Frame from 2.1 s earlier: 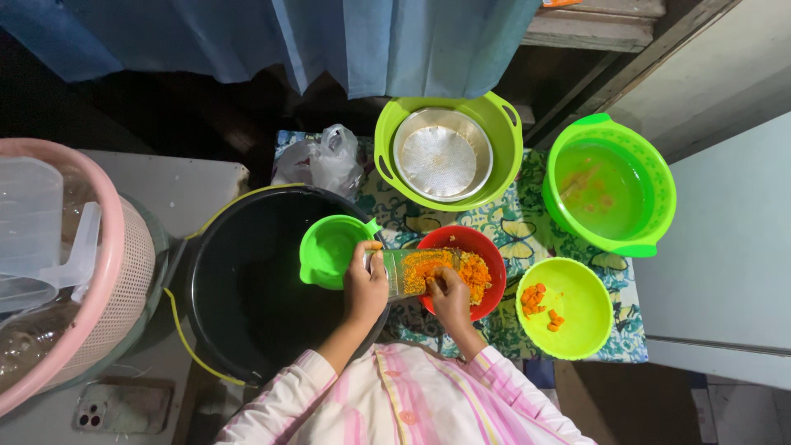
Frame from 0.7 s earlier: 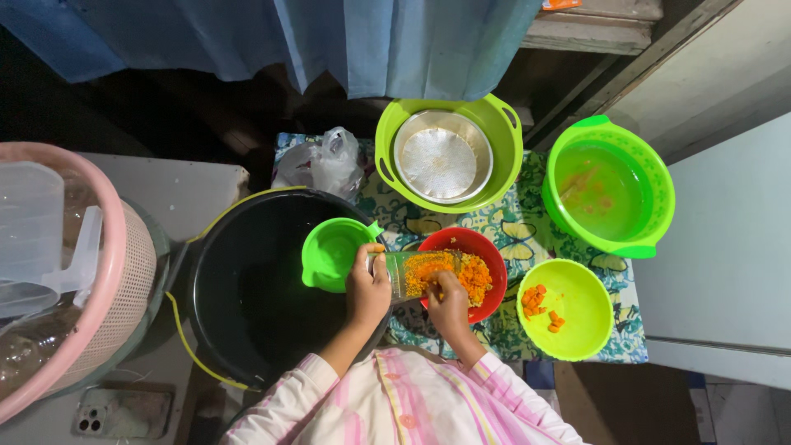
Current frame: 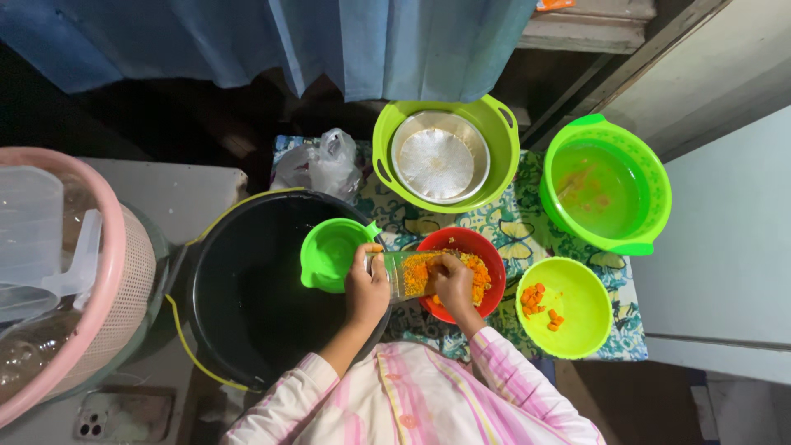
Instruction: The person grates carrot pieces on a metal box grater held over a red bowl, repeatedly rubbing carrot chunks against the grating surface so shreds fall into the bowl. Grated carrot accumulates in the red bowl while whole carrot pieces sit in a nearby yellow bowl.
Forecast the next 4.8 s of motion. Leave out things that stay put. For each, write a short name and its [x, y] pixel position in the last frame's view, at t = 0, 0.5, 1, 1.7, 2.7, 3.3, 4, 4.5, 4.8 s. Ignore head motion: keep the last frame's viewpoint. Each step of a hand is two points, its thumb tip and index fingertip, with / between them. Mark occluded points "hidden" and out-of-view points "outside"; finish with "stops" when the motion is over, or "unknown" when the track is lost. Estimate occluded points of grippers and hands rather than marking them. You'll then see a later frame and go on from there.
carrot piece: [438, 265] [425, 267] [411, 274] [438, 264] [419, 272] [437, 269] [428, 271] [442, 260] [447, 261]
left hand: [380, 254]/[379, 249] [374, 257]/[374, 250] [369, 257]/[368, 251] [371, 255]/[370, 249] [367, 260]/[367, 254] [363, 259]/[363, 253] [366, 257]/[366, 251] [374, 245]/[373, 239] [374, 246]/[373, 241]
right hand: [431, 269]/[427, 262] [427, 273]/[420, 259] [417, 270]/[413, 263] [435, 262]/[435, 258] [425, 276]/[418, 264] [425, 270]/[423, 262] [420, 267]/[416, 261] [434, 253]/[430, 247] [437, 255]/[434, 249]

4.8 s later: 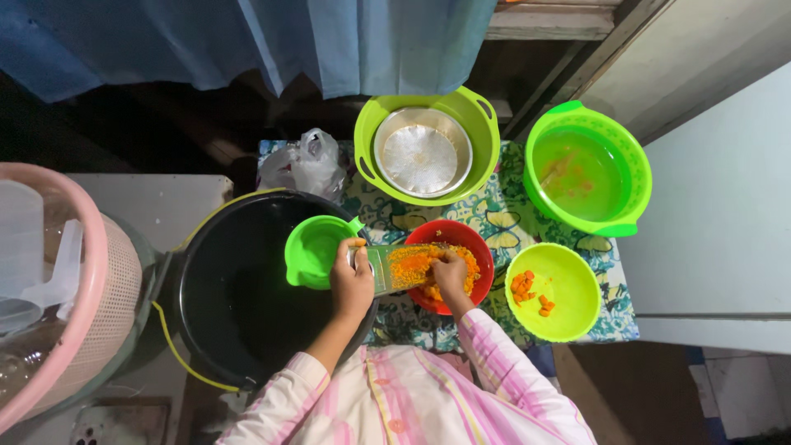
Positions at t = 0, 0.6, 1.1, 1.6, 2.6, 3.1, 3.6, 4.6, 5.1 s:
metal grater: [398, 267] [400, 269] [380, 268] [354, 270] [357, 276] [373, 275] [382, 276] stops
carrot piece: [545, 303] [545, 303] [545, 303] [522, 290] [402, 272] [395, 272] [385, 277] [402, 271] [422, 270]
left hand: [364, 247]/[363, 242] [366, 252]/[364, 248] [335, 253]/[334, 248] [306, 254]/[305, 247] [317, 260]/[315, 257] [338, 257]/[334, 254] [350, 258]/[345, 256] [348, 259]/[345, 256] [341, 261]/[338, 258]
right hand: [428, 252]/[425, 247] [452, 256]/[443, 233] [443, 279]/[443, 274] [513, 284]/[511, 276] [397, 277]/[394, 268] [400, 275]/[394, 267] [403, 275]/[395, 269] [408, 273]/[400, 265] [419, 272]/[413, 263]

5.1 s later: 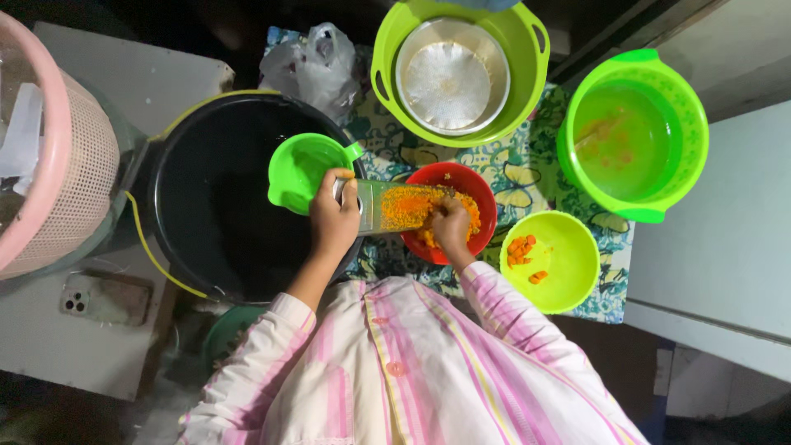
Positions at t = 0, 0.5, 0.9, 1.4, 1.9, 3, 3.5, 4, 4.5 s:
metal grater: [391, 206] [385, 206] [382, 206] [384, 205] [387, 205] [374, 205] [362, 208] stops
carrot piece: [436, 209] [417, 207] [424, 203] [430, 201] [434, 205] [424, 208] [407, 214] [391, 218] [367, 218]
left hand: [353, 182]/[351, 177] [351, 181]/[347, 176] [348, 180]/[346, 175] [349, 177]/[346, 171] [353, 178]/[351, 173] [334, 183]/[332, 177] [318, 186]/[318, 180] [311, 187]/[311, 181] [311, 184]/[311, 179]
right hand: [432, 208]/[428, 198] [421, 209]/[415, 200] [421, 204]/[414, 196] [437, 198]/[433, 189] [440, 201]/[436, 192] [413, 214]/[409, 207] [400, 213]/[399, 207] [387, 216]/[384, 207] [361, 223]/[358, 217]

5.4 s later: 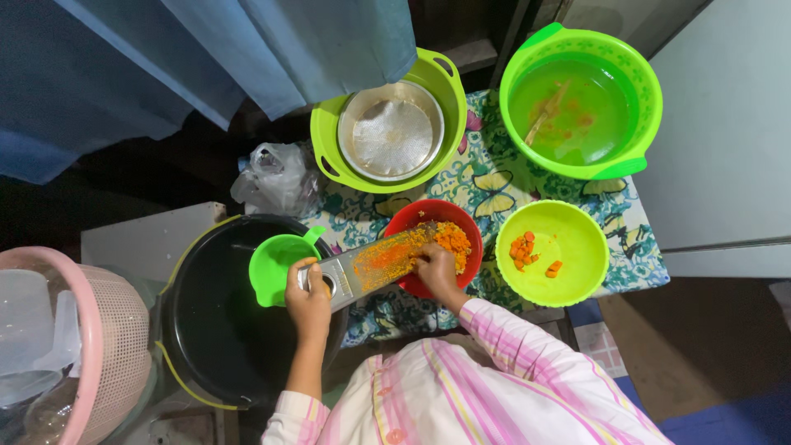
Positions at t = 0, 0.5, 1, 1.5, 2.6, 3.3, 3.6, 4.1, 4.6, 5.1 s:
carrot piece: [419, 256] [407, 257] [384, 275] [383, 275] [405, 260] [412, 258] [384, 275] [405, 261] [416, 252] [403, 261]
right hand: [410, 261]/[406, 254] [407, 264]/[398, 259] [401, 274]/[392, 268] [397, 275]/[388, 272] [403, 263]/[398, 253] [407, 259]/[400, 251] [396, 271]/[389, 265] [402, 263]/[397, 257] [412, 259]/[405, 250] [403, 261]/[401, 253]

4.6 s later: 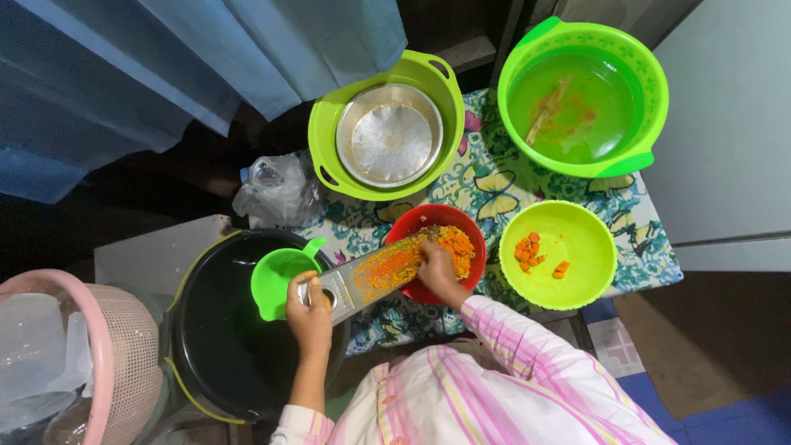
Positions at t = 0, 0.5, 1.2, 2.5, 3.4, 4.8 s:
metal grater: [368, 274] [369, 274] [367, 273] [360, 273] [370, 266] [404, 260]
carrot piece: [561, 269] [561, 269] [561, 269] [561, 269] [520, 241] [418, 262]
left hand: [316, 279]/[316, 274] [316, 281]/[316, 276] [315, 278]/[315, 273] [306, 275]/[305, 270] [320, 268]/[321, 264] [367, 259]/[368, 251]
right hand: [418, 260]/[411, 250] [409, 261]/[406, 254] [406, 262]/[400, 252] [488, 242]/[485, 234] [520, 231]/[519, 226] [428, 249]/[431, 244]

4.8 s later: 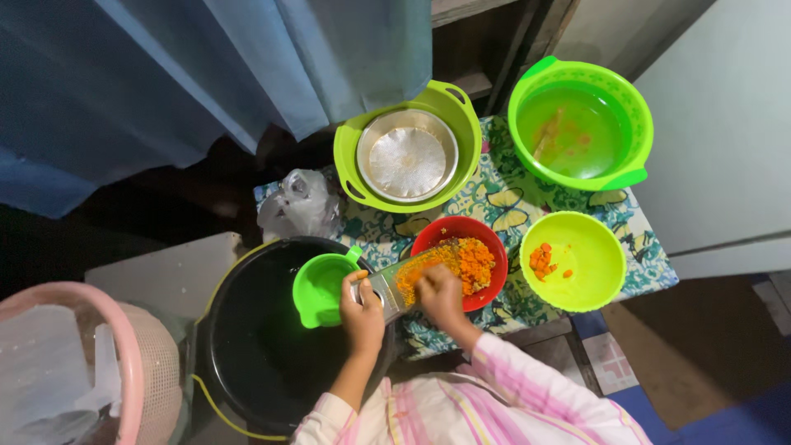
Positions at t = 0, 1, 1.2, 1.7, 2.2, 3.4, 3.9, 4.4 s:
metal grater: [403, 282] [379, 291] stops
carrot piece: [423, 279] [408, 282] [425, 276] [438, 271] [429, 272] [435, 271] [429, 276] [418, 284]
left hand: [366, 282]/[366, 274] [332, 285]/[334, 282] [334, 286]/[338, 282] [341, 285]/[345, 283] [341, 284]/[344, 282] stops
right hand: [424, 271]/[426, 267] [399, 284]/[403, 283] [418, 273]/[420, 266] [428, 278]/[426, 278] [422, 278]/[420, 278] [417, 277]/[419, 277] stops

